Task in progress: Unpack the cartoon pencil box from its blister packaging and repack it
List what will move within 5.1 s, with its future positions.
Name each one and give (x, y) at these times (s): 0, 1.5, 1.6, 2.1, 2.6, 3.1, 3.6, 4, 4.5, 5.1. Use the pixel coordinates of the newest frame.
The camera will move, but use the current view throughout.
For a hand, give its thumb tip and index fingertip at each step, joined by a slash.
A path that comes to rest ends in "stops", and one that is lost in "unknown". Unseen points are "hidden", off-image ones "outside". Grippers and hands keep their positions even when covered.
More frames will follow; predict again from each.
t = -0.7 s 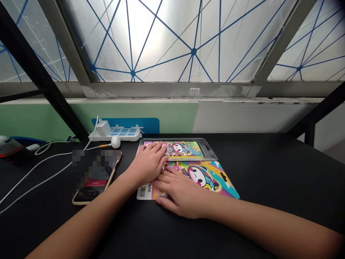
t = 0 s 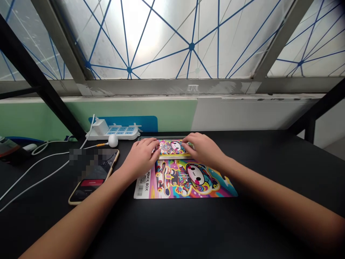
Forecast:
cartoon pencil box: (172, 148) (170, 150) (170, 150) (179, 147) (184, 202) (187, 213) (193, 206) (197, 197) (187, 190) (182, 186)
left hand: (159, 149)/(161, 144) (159, 149)/(155, 138) (159, 149)/(155, 136) (159, 153)/(155, 141) (151, 209)/(152, 182) (150, 212)/(141, 164) (155, 206)/(148, 170) (156, 195)/(154, 183) (156, 200)/(149, 167) (154, 198)/(147, 158)
right hand: (182, 145)/(182, 147) (186, 144)/(187, 143) (188, 143)/(189, 143) (213, 160)/(210, 157) (217, 212)/(210, 199) (220, 195)/(213, 181) (238, 184)/(224, 177) (223, 188)/(223, 186) (210, 177)/(211, 170) (182, 166)/(181, 166)

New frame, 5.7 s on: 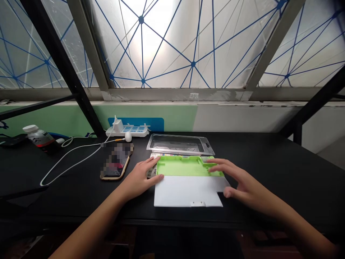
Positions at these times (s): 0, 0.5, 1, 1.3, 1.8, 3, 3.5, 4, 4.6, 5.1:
cartoon pencil box: (189, 171) (189, 169) (185, 161) (181, 134) (180, 145) (172, 146) (170, 154) (172, 154) (174, 156) (178, 157)
printed cartoon backing card: (181, 155) (181, 155) (181, 155) (181, 155) (181, 155) (202, 176) (228, 160) (233, 159) (231, 162) (230, 163)
clear plastic blister tray: (180, 145) (180, 145) (180, 145) (180, 145) (180, 145) (175, 144) (173, 151) (176, 152) (178, 153) (185, 149)
left hand: (163, 176)/(160, 156) (155, 165)/(159, 156) (163, 168)/(155, 144) (168, 140)/(159, 126) (167, 148)/(160, 139) (164, 143)/(163, 145) (169, 149)/(164, 151) (168, 152)/(167, 148) (172, 153)/(170, 149) (161, 133)/(163, 134)
right hand: (218, 193)/(210, 175) (219, 177)/(214, 160) (217, 172)/(213, 157) (202, 143)/(201, 134) (198, 151)/(197, 143) (199, 156)/(206, 158) (209, 145)/(208, 147) (210, 146)/(212, 149) (208, 147)/(211, 149) (208, 148)/(211, 152)

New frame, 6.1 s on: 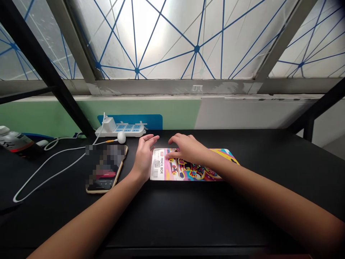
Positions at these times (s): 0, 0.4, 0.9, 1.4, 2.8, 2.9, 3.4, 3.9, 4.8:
printed cartoon backing card: (194, 165) (196, 165) (195, 165) (193, 152) (188, 172) (189, 172) (189, 159) (185, 151) (189, 147)
clear plastic blister tray: hidden hidden hidden hidden (188, 160) (189, 160) (190, 156) (186, 156) (189, 153)
left hand: (151, 139)/(153, 136) (158, 148)/(154, 135) (158, 147)/(155, 139) (156, 134)/(156, 140) (174, 168)/(173, 150) (173, 169)/(173, 149) (175, 168)/(179, 144) (168, 145)/(161, 131) (175, 157)/(173, 147)
right hand: (165, 155)/(168, 147) (210, 150)/(209, 150) (206, 151)/(211, 155) (213, 145)/(219, 145) (204, 169)/(206, 168) (203, 171)/(201, 163) (203, 171)/(199, 143) (204, 172)/(203, 144) (208, 158)/(204, 148)

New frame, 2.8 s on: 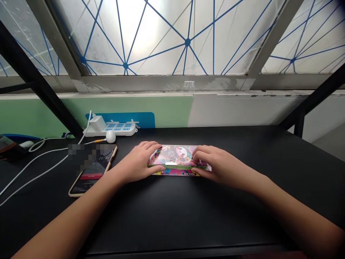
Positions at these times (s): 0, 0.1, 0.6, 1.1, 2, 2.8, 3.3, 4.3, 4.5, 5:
cartoon pencil box: (177, 157) (177, 157) (179, 155) (174, 154) (178, 151) hidden hidden (173, 152) (173, 152) (166, 150)
printed cartoon backing card: (178, 171) (178, 171) (178, 158) (175, 150) (178, 145) (186, 152) (191, 151) (226, 150) (226, 150) (216, 149)
clear plastic blister tray: (178, 159) (179, 159) (180, 155) (178, 155) (180, 152) hidden hidden (175, 154) (173, 152) (167, 150)
left hand: (163, 168)/(163, 148) (163, 168)/(163, 148) (165, 167)/(168, 142) (156, 143)/(150, 129) (163, 156)/(161, 145) (167, 162)/(168, 143) (165, 161)/(160, 141) (166, 161)/(161, 144) (166, 159)/(165, 146) (169, 163)/(166, 145)
right hand: (194, 168)/(195, 166) (193, 170)/(191, 162) (192, 169)/(189, 141) (193, 171)/(193, 141) (198, 156)/(194, 146) (186, 177)/(176, 156) (203, 176)/(191, 156) (203, 168)/(195, 156) (192, 175)/(185, 149) (184, 161)/(174, 147)

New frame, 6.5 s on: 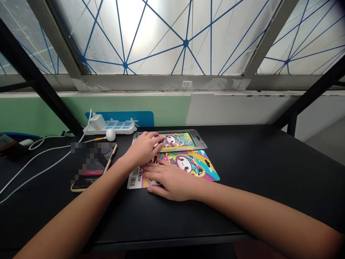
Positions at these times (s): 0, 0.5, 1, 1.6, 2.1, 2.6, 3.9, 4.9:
cartoon pencil box: (170, 140) (170, 140) (172, 142) (171, 142) (170, 142) (168, 140) (174, 178) (176, 180)
left hand: (162, 143)/(164, 138) (161, 143)/(164, 138) (163, 143)/(164, 138) (161, 143)/(161, 134) (157, 141)/(151, 128) (156, 141)/(152, 128) (143, 188)/(136, 158) (142, 182)/(141, 164)
right hand: (149, 191)/(140, 179) (164, 153)/(163, 156) (180, 141)/(181, 135) (180, 143)/(182, 135) (182, 146)/(186, 136) (184, 145)/(184, 133) (200, 196)/(194, 170) (210, 191)/(199, 169)

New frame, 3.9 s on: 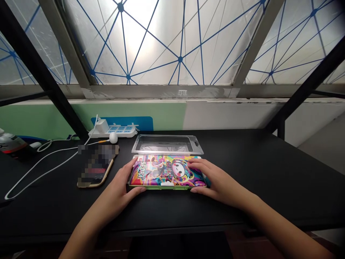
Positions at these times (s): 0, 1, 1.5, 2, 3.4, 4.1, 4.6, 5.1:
cartoon pencil box: (169, 174) (171, 175) (172, 173) (171, 172) (167, 172) (171, 168) (166, 132) (170, 142)
left hand: (141, 184)/(136, 157) (141, 178)/(140, 163) (143, 176)/(144, 170) (144, 178)/(142, 161) (142, 180)/(141, 157) (141, 177)/(137, 152) (152, 138)/(144, 122) (151, 149)/(149, 135)
right hand: (193, 190)/(187, 168) (200, 185)/(192, 167) (196, 170)/(198, 160) (195, 165)/(195, 158) (197, 194)/(190, 182) (200, 181)/(199, 161) (188, 144)/(189, 132) (189, 153)/(188, 140)

